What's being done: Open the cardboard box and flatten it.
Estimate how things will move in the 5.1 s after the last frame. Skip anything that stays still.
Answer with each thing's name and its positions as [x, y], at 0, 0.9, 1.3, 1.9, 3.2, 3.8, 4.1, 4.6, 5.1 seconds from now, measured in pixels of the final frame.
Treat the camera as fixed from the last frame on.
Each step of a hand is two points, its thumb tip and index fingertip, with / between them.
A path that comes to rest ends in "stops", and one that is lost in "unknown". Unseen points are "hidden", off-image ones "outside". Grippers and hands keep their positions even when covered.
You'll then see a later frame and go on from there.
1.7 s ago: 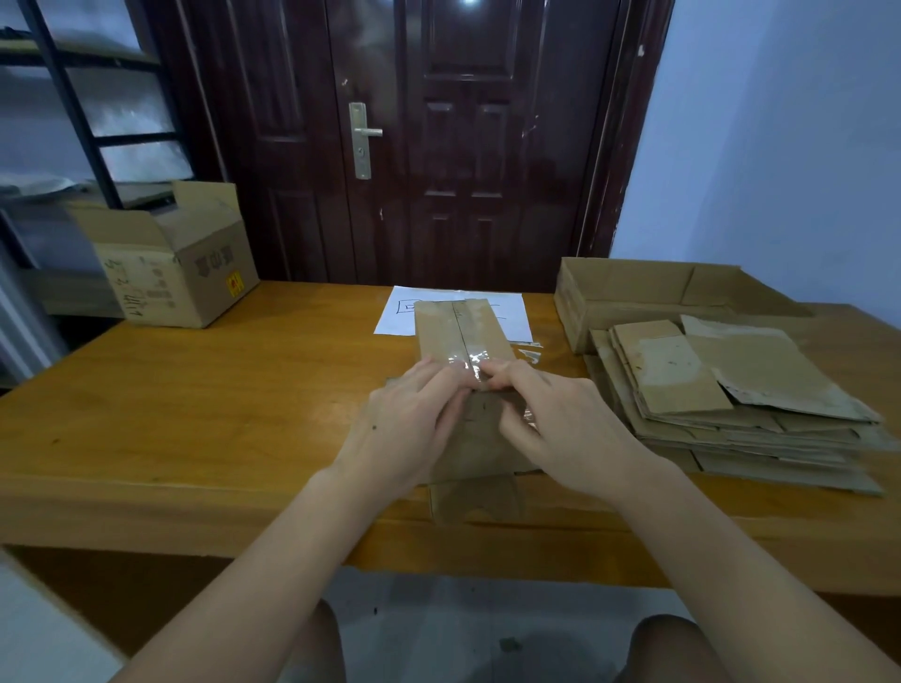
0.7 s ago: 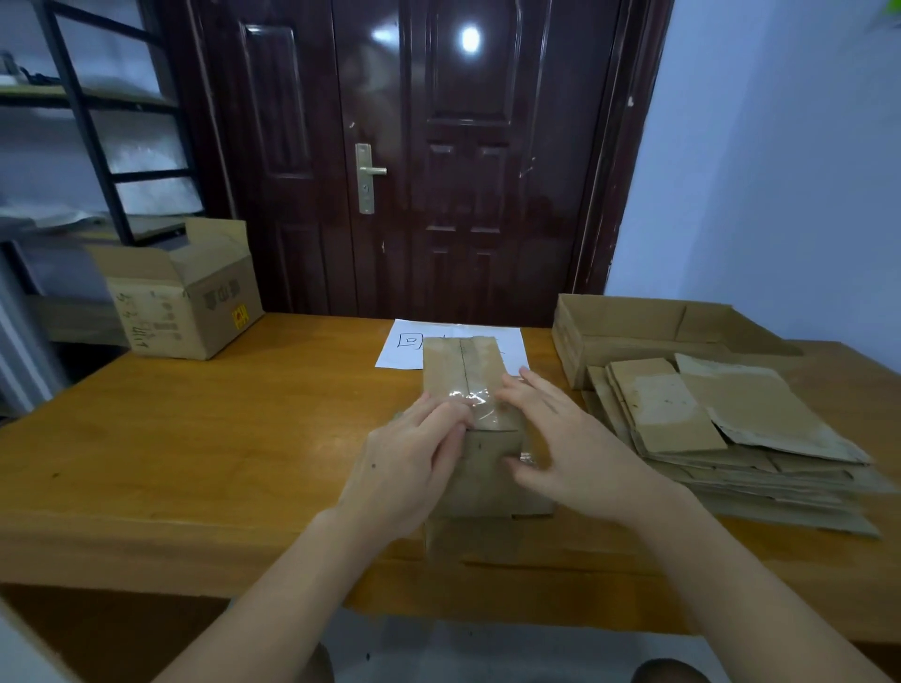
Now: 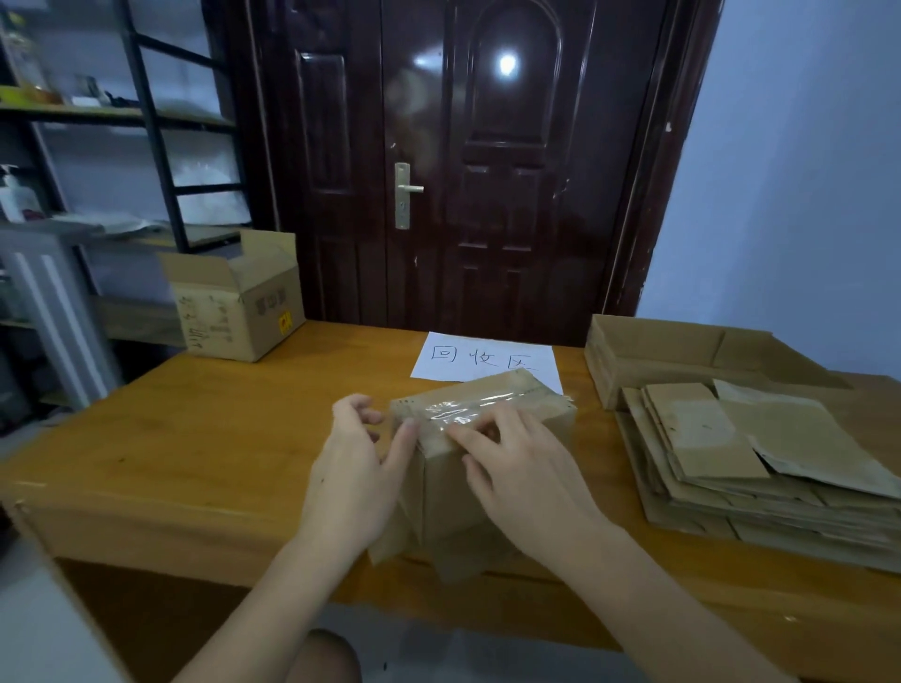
plain brown cardboard box: [472, 472] [482, 482] [489, 473] stops
strip of clear packing tape: [467, 410] [471, 419] [483, 419] [482, 419] [488, 428] [483, 425] [485, 421] [485, 429] [485, 430]
left hand: [409, 417]/[374, 395] [421, 372]/[433, 372] [451, 369]/[454, 350] [463, 352]/[456, 342] [469, 360]/[467, 352] [463, 354]/[466, 360] [477, 373]/[475, 383] [488, 386]/[475, 388] [483, 402]/[477, 399]
right hand: [468, 457]/[455, 426] [481, 380]/[506, 400] [483, 357]/[481, 365] [487, 353]/[480, 346] [477, 360]/[473, 366] [483, 371]/[478, 375] [490, 363]/[484, 365] [485, 387]/[484, 395] [483, 395]/[480, 394]

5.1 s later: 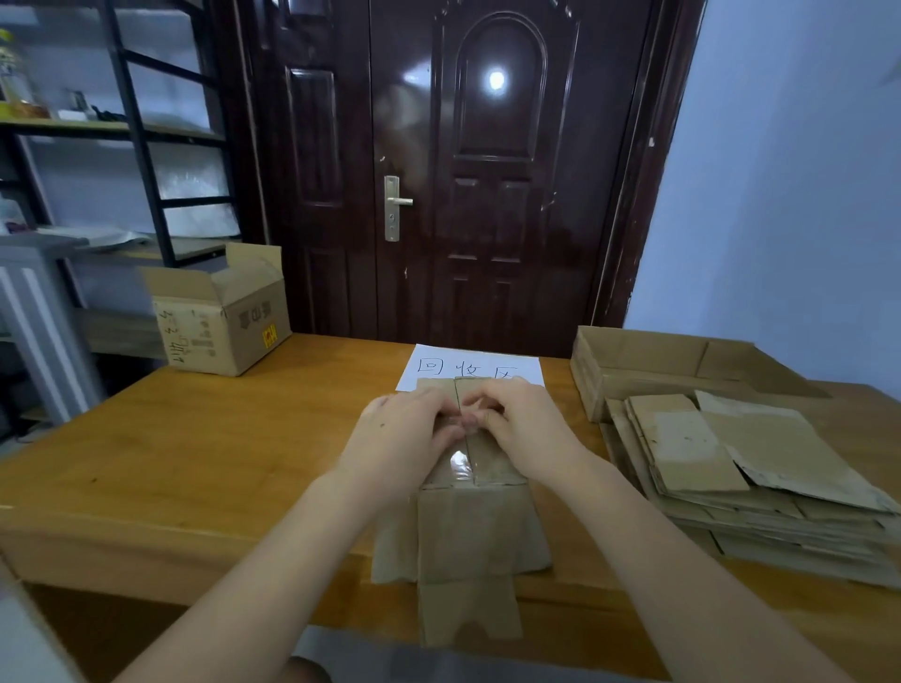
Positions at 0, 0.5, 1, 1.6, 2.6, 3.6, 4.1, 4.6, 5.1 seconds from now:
strip of clear packing tape: [465, 445] [467, 449] [473, 448] [475, 458] [491, 447] [500, 468] [502, 474] [500, 492] [508, 506]
left hand: [463, 417]/[458, 414] [465, 420]/[455, 422] [475, 441]/[463, 440] [465, 439]/[470, 445] [490, 445]/[474, 441] [485, 474]/[478, 470] [492, 476]/[486, 467] [495, 496]/[484, 491] [496, 509]/[478, 507]
right hand: [463, 410]/[461, 408] [468, 419]/[461, 425] [473, 421]/[474, 431] [478, 444]/[478, 439] [499, 433]/[489, 440] [509, 467]/[511, 467] [515, 478]/[501, 458] [508, 490]/[505, 487] [506, 512]/[509, 496]

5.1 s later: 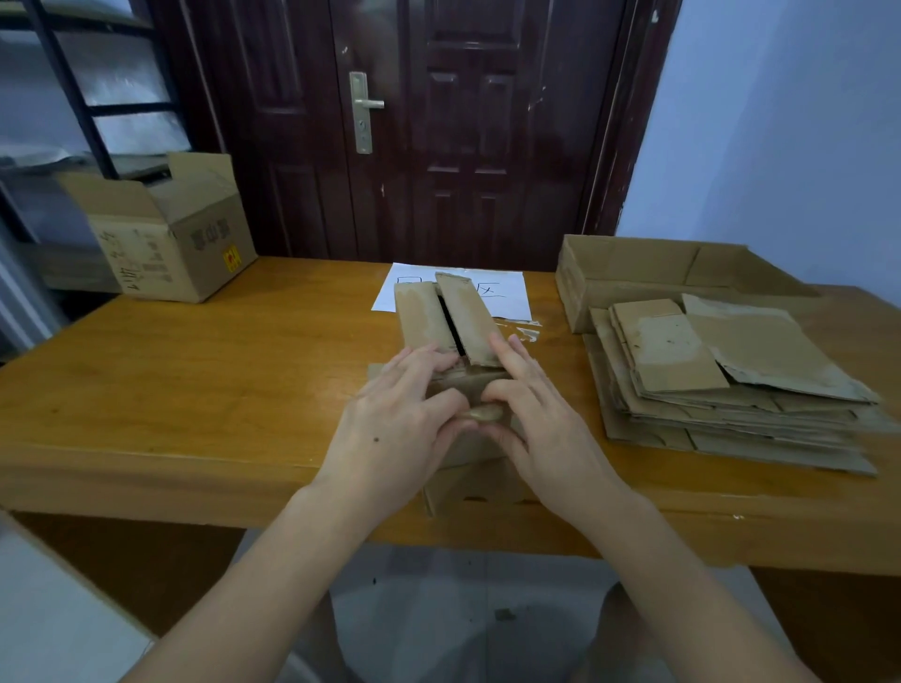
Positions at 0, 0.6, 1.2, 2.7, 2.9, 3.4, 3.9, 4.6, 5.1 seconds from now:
plain brown cardboard box: [460, 394] [459, 395] [461, 399] [456, 395] [455, 395] [460, 388] [449, 379] [473, 382] [455, 373]
strip of clear packing tape: [481, 414] [475, 393] [529, 255] hidden hidden hidden hidden hidden hidden
left hand: [469, 417]/[451, 416] [470, 399]/[451, 396] [535, 276]/[511, 257] [454, 322]/[436, 324] [457, 349]/[444, 330] [436, 340]/[417, 328] [400, 358]/[388, 375] [475, 376]/[471, 387] [374, 325]/[359, 262]
right hand: [480, 420]/[483, 404] [490, 403]/[478, 371] [555, 265]/[543, 258] [459, 330]/[436, 285] [456, 358]/[444, 306] [522, 326]/[502, 305] [465, 384]/[513, 387] [489, 457]/[494, 328] [541, 405]/[527, 366]

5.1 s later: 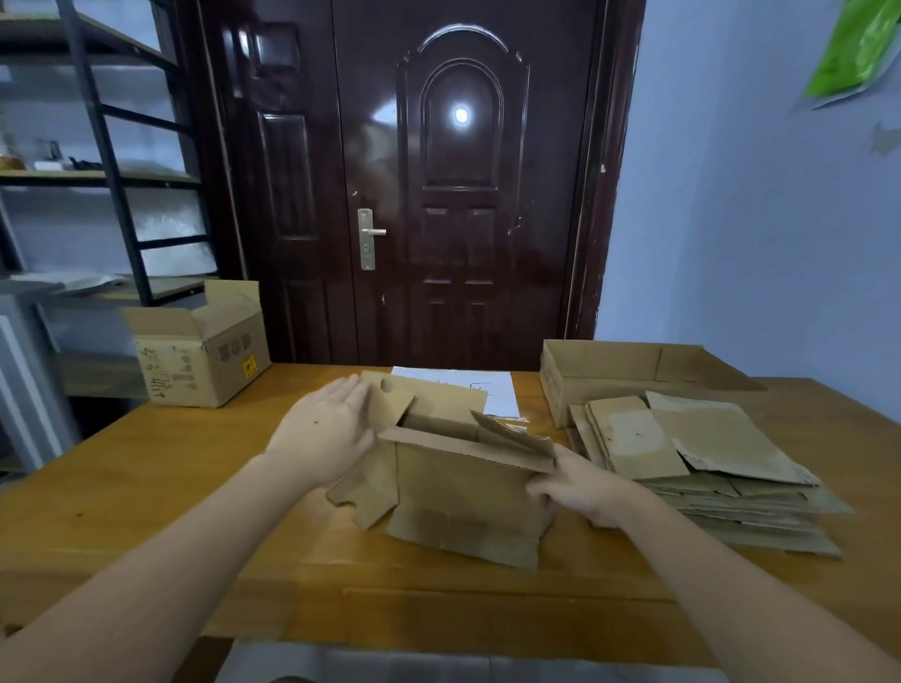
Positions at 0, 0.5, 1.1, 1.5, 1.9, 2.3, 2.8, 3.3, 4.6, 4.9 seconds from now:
plain brown cardboard box: [450, 468] [444, 465] [437, 481] [449, 506] [451, 509] [452, 508] [451, 509] [452, 508] [631, 394] [693, 426]
left hand: [380, 425]/[369, 372] [384, 407]/[360, 399] [384, 433]/[364, 416] [400, 537]/[381, 456] [397, 543]/[389, 454] [398, 542]/[388, 449] [396, 546]/[387, 448] [398, 541]/[388, 452] [577, 408]/[543, 368] [676, 437]/[601, 403]
right hand: [527, 495]/[513, 460] [524, 417]/[518, 421] [490, 511]/[501, 432] [501, 529]/[502, 441] [508, 539]/[493, 452] [507, 539]/[493, 452] [507, 537]/[493, 450] [509, 535]/[494, 451] [692, 378]/[696, 347] [749, 429]/[756, 417]

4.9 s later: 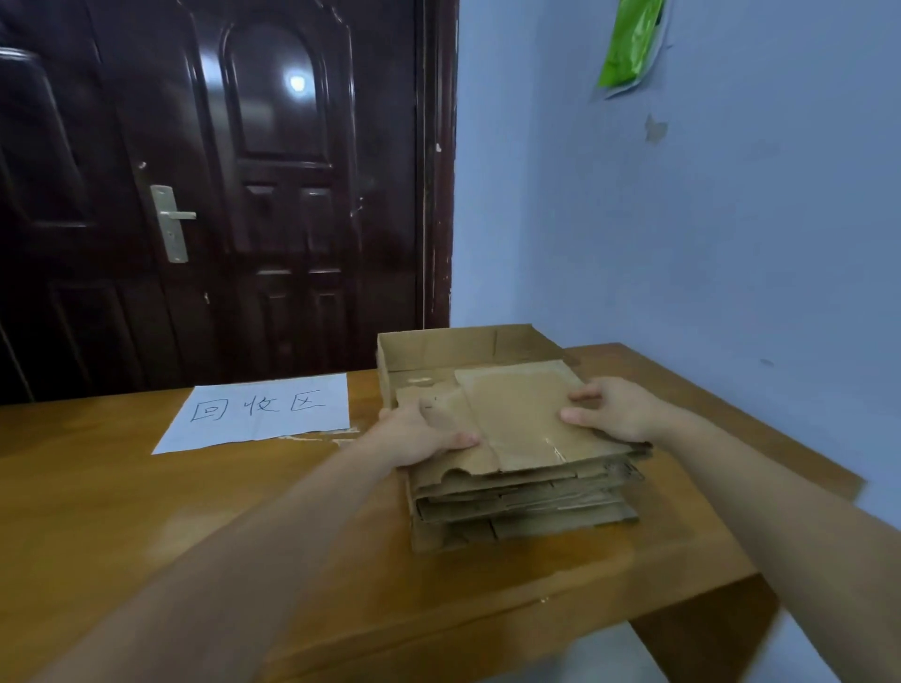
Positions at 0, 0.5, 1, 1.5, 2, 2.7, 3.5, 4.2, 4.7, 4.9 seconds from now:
plain brown cardboard box: [507, 420] [506, 439] [504, 447] [500, 420] [524, 408] stops
printed cardboard box with yellow label: outside outside outside outside outside outside outside outside [130, 481] [166, 475]
left hand: [487, 437]/[423, 404] [507, 449]/[480, 410] [515, 474]/[482, 422] [503, 433]/[473, 404] [282, 395]/[279, 348] outside outside outside [198, 471]/[160, 451] [249, 459]/[221, 440]
right hand: [559, 412]/[567, 396] [524, 444]/[523, 415] [513, 458]/[517, 418] [500, 424]/[508, 396] [326, 382]/[321, 341] outside outside [115, 406]/[85, 423] [211, 536]/[248, 444] [212, 497]/[253, 436]

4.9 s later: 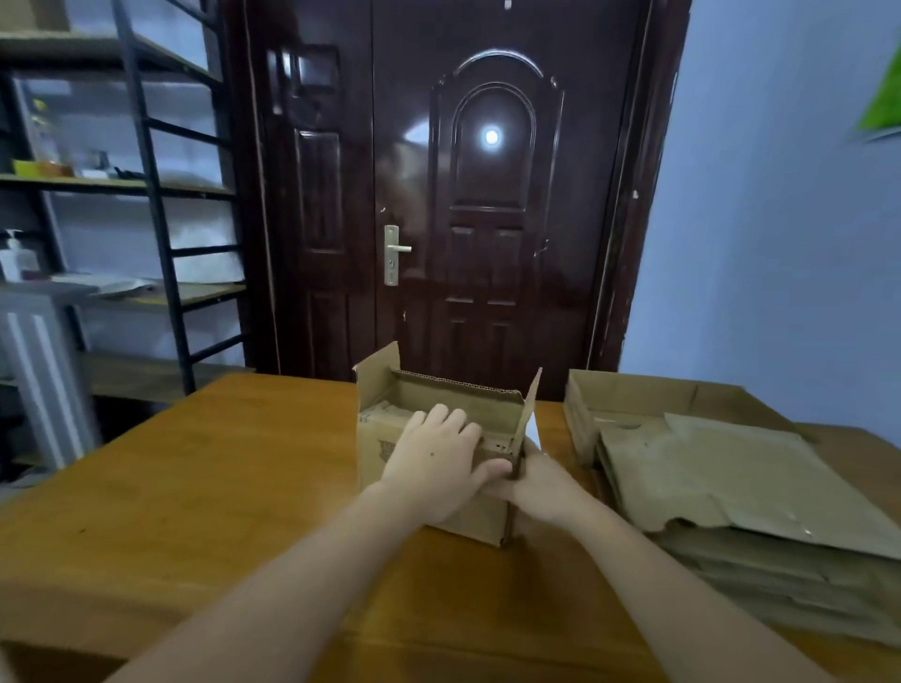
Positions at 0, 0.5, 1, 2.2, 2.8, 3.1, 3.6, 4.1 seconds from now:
printed cardboard box with yellow label: [445, 453] [447, 462] [447, 466] [447, 475] [446, 466] [445, 460] [445, 464] [446, 468]
left hand: [506, 457]/[472, 436] [422, 399]/[405, 391] [401, 414]/[384, 399] [400, 468]/[401, 450] [403, 475]/[392, 387] [403, 462]/[393, 373] [403, 451]/[392, 378] [403, 459]/[395, 397]
right hand: [469, 480]/[488, 439] [513, 423]/[551, 381] [488, 418]/[504, 379] [514, 457]/[514, 432] [496, 426]/[500, 390] [503, 445]/[490, 381] [500, 452]/[488, 378] [498, 457]/[471, 392]

